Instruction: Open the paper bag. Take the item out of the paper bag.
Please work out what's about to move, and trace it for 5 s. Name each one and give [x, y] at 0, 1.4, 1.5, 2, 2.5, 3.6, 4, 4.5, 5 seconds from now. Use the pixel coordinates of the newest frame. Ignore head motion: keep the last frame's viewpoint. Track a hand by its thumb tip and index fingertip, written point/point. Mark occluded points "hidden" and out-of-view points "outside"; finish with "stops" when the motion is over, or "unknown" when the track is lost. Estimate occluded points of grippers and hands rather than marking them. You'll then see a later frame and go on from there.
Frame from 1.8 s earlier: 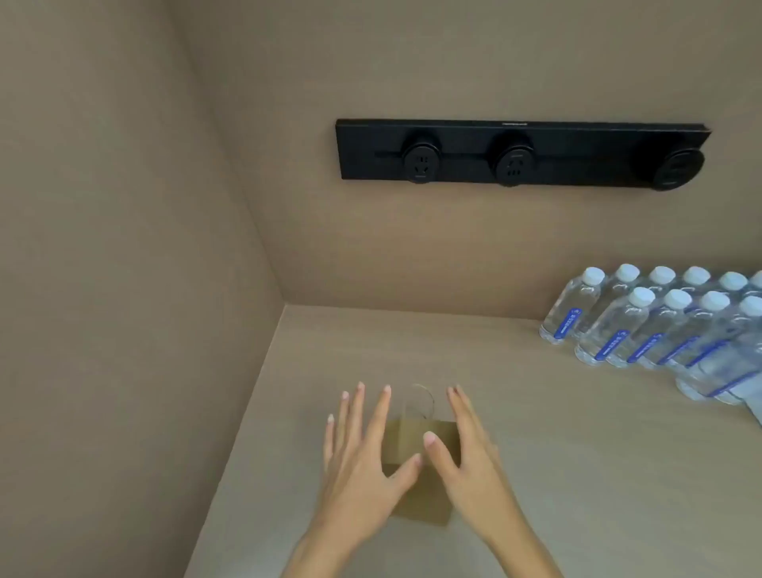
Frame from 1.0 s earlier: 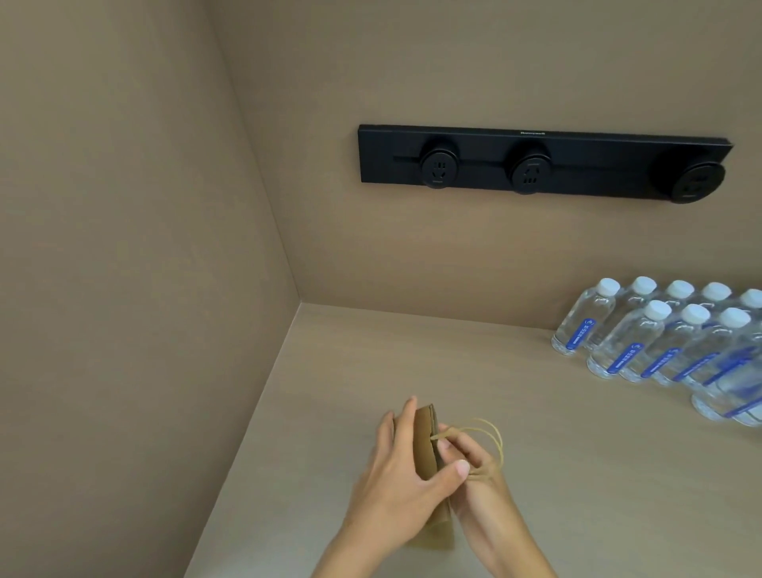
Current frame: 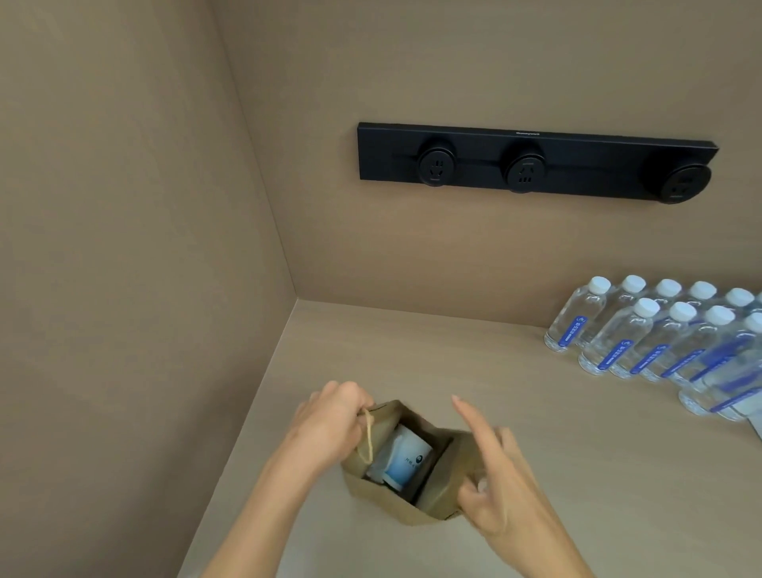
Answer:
brown paper bag: [412, 465] [428, 480] [432, 480] [442, 466] [430, 457] [432, 460] [428, 460] [432, 464] [442, 469]
white and blue paper cup: [401, 458] [401, 458] [401, 458] [401, 484] [389, 479] [399, 484] [399, 483] [401, 481] [405, 478]
left hand: [363, 412]/[354, 426] [361, 480]/[390, 419] [366, 485]/[397, 427] [372, 480]/[398, 426] [363, 465]/[392, 412] [372, 467]/[391, 416] [376, 465]/[394, 408] [372, 468]/[386, 429] [379, 469]/[396, 423]
right hand: [476, 484]/[448, 398] [486, 531]/[487, 536] [487, 499]/[482, 508] [440, 498]/[438, 499] [436, 490]/[423, 488] [410, 474]/[412, 475] [397, 485]/[394, 487] [431, 503]/[439, 513] [452, 487]/[457, 482]

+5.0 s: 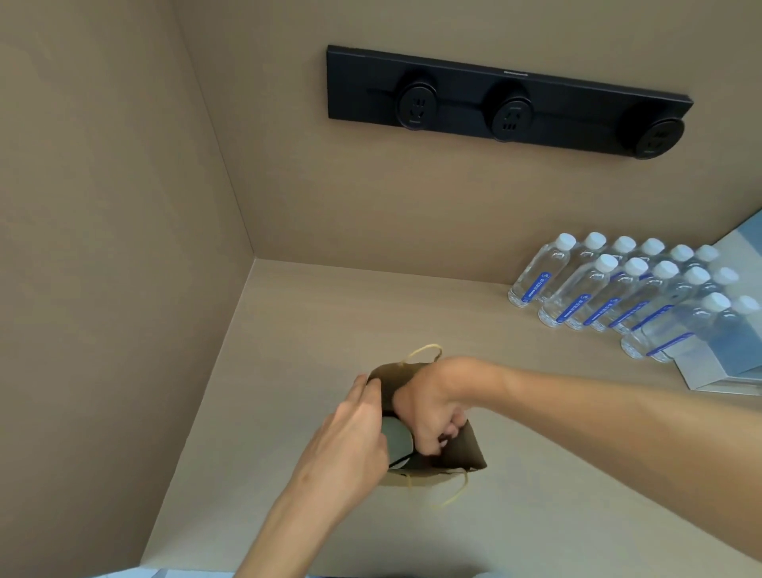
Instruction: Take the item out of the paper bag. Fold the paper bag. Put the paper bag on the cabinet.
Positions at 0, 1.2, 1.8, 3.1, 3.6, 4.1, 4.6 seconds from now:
brown paper bag: [426, 425] [424, 422] [419, 433] [403, 438] [412, 454] outside outside
left hand: [363, 431]/[378, 384] [378, 423]/[385, 353] [381, 418]/[384, 368] [378, 435]/[383, 400] [384, 435]/[378, 442] [611, 568]/outside outside
right hand: [436, 442]/[443, 437] [430, 449]/[422, 438] [438, 418]/[413, 433] [430, 440]/[436, 398] [449, 453]/[447, 449] outside outside

